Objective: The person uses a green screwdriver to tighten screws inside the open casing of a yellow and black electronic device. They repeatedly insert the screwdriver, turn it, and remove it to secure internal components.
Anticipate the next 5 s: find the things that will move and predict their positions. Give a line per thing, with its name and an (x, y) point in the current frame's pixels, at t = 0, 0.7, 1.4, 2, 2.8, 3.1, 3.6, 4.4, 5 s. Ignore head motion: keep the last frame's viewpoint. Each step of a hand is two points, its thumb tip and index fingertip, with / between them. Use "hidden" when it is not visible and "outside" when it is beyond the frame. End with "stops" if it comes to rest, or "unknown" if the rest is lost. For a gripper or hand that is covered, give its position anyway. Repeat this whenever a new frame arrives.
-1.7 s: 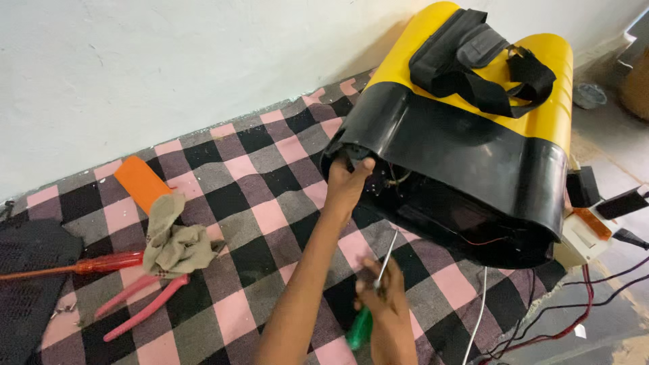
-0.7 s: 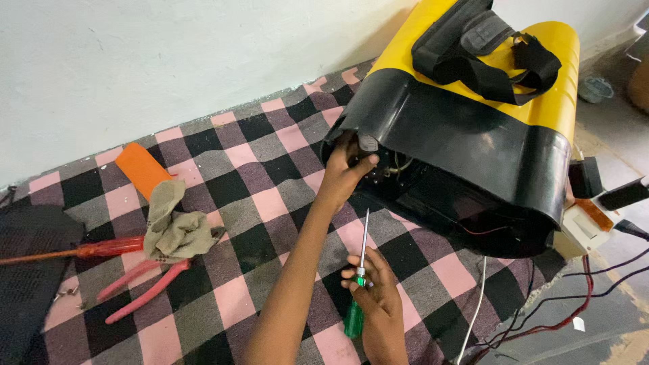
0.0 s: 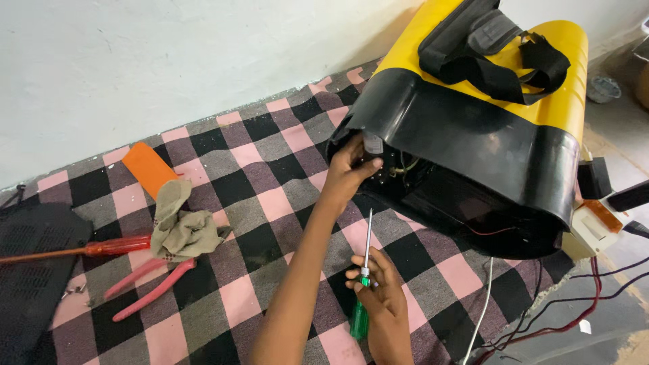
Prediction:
green-handled screwdriver: (365, 277) (362, 278) (371, 261) (363, 264) (367, 272) (365, 270) (364, 271) (378, 192) (393, 172)
left hand: (383, 163)/(370, 132) (379, 166)/(369, 137) (384, 146)/(369, 119) (387, 152)/(382, 137) (401, 151)/(389, 147) (398, 153)/(392, 160) (393, 150)/(387, 132) (384, 139)/(379, 146) (375, 149)/(386, 143)
right hand: (357, 285)/(367, 249) (356, 283)/(365, 251) (368, 268)/(375, 243) (360, 270)/(368, 245) (365, 278)/(372, 256) (362, 276)/(368, 255) (357, 283)/(368, 256) (363, 192)/(379, 180) (372, 162)/(396, 161)

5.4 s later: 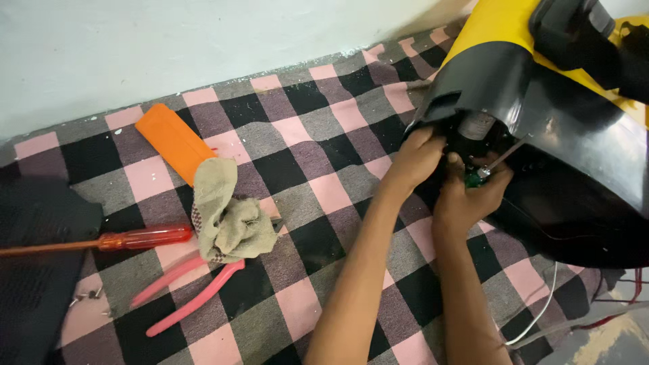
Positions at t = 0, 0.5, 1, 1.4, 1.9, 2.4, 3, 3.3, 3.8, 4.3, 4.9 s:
green-handled screwdriver: (483, 173) (483, 173) (476, 173) (479, 184) (485, 175) (434, 242) (424, 185) (420, 187) (422, 185) (423, 186) (414, 178)
left hand: (441, 137)/(449, 138) (434, 127)/(432, 127) (421, 114)/(419, 107) (431, 123)/(431, 116) (431, 187)/(437, 146) (446, 200)/(433, 148) (408, 184)/(423, 172) (412, 181)/(424, 167) (408, 198)/(421, 179) (404, 189)/(418, 176) (427, 198)/(434, 197)
right hand: (452, 153)/(484, 157) (457, 157)/(482, 154) (449, 155)/(475, 152) (448, 153)/(476, 151) (448, 155)/(479, 152) (427, 263)/(419, 231) (419, 196)/(428, 162) (416, 196)/(424, 164) (416, 195)/(422, 166) (417, 194)/(427, 161) (414, 185)/(425, 160)

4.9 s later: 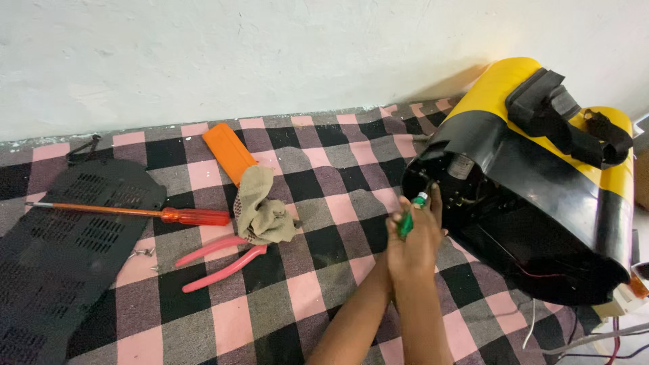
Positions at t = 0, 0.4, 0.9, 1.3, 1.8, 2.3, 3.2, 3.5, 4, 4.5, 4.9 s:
green-handled screwdriver: (418, 203) (422, 203) (413, 203) (421, 200) (420, 204) (422, 199) (428, 202) (421, 201) (421, 204) (430, 207) (430, 209)
left hand: (426, 229)/(432, 230) (411, 208)/(409, 205) (403, 216)/(405, 206) (410, 210)/(413, 206) (413, 221)/(415, 215) (420, 223)/(417, 218) (422, 228)/(422, 226) (409, 213)/(414, 211) (429, 217)/(430, 210) (423, 230)/(431, 201) (425, 230)/(435, 199)
right hand: (418, 207)/(426, 190) (427, 206)/(423, 190) (424, 206)/(432, 191) (430, 196)/(433, 185) (431, 197)/(427, 192) (432, 198)/(423, 196) (444, 197)/(433, 192) (433, 207)/(433, 195) (430, 207)/(430, 197) (433, 202)/(426, 201) (438, 199)/(430, 192)

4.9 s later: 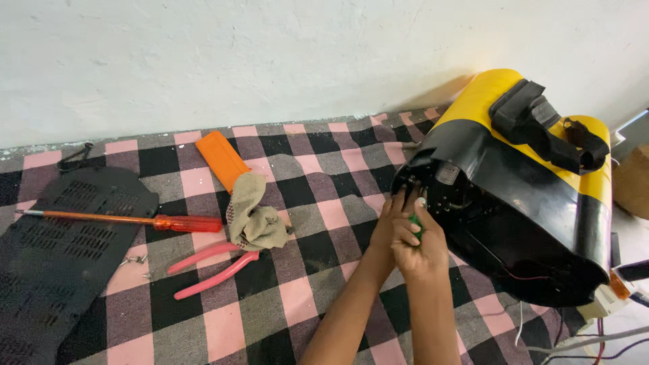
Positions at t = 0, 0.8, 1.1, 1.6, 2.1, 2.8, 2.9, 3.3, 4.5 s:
green-handled screwdriver: (418, 210) (416, 208) (419, 208) (422, 206) (428, 206) (430, 209) (429, 209) (426, 210) (413, 224)
left hand: (414, 231)/(423, 200) (409, 228)/(416, 201) (414, 227)/(421, 201) (418, 225)/(428, 198) (417, 183)/(412, 181) (420, 184)/(420, 182) (420, 180)/(421, 178) (424, 176)/(431, 173) (458, 195)/(439, 175)
right hand: (426, 200)/(417, 194) (424, 211)/(413, 205) (427, 206)/(417, 207) (432, 205)/(412, 199) (440, 208)/(420, 199) (443, 209)/(424, 204) (443, 211)/(424, 205) (438, 211)/(416, 207) (419, 210)/(415, 212)

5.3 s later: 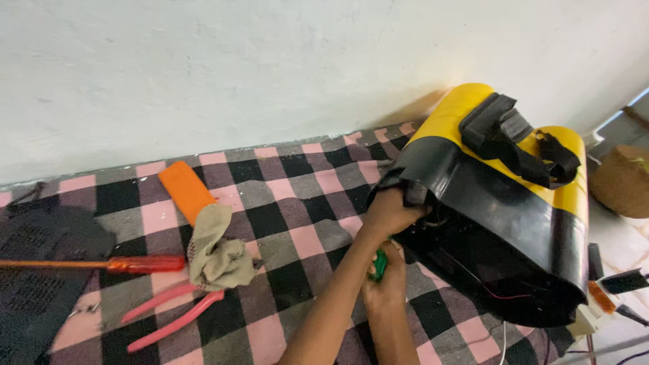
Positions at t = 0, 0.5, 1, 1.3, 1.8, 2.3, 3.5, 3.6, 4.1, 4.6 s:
green-handled screwdriver: (380, 257) hidden hidden hidden hidden hidden hidden hidden hidden (368, 222)
left hand: (429, 210)/(413, 186) (429, 207)/(406, 189) (426, 206)/(408, 187) (417, 203)/(397, 185) (421, 203)/(397, 198) (422, 203)/(399, 174) (414, 207)/(402, 182) (415, 206)/(403, 184) (416, 206)/(396, 177) (344, 244)/(327, 251)
right hand: (384, 239)/(384, 240) (369, 237)/(359, 235) (372, 230)/(360, 228) (373, 233)/(360, 228) (369, 231)/(359, 228) (366, 234)/(354, 231) (377, 229)/(364, 224) (377, 228)/(365, 223) (378, 226)/(366, 216) (376, 222)/(361, 220)

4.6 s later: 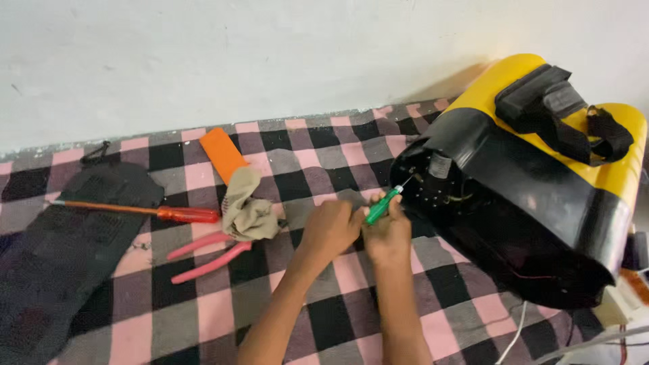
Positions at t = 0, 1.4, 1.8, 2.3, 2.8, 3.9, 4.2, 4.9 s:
green-handled screwdriver: (390, 196) (389, 200) (389, 200) (390, 201) (393, 201) (386, 199) (388, 197) (403, 203)
left hand: (365, 212)/(349, 218) (373, 229)/(372, 223) (384, 225)/(369, 215) (379, 230)/(375, 228) (383, 221)/(385, 240) (388, 181)/(377, 157) (394, 166)/(392, 164) (384, 165)/(379, 173)
right hand: (399, 196)/(384, 194) (389, 202)/(390, 190) (397, 202)/(395, 193) (387, 198)/(388, 193) (402, 195)/(395, 187) (387, 194)/(381, 193) (397, 188)/(386, 187) (407, 203)/(396, 197)

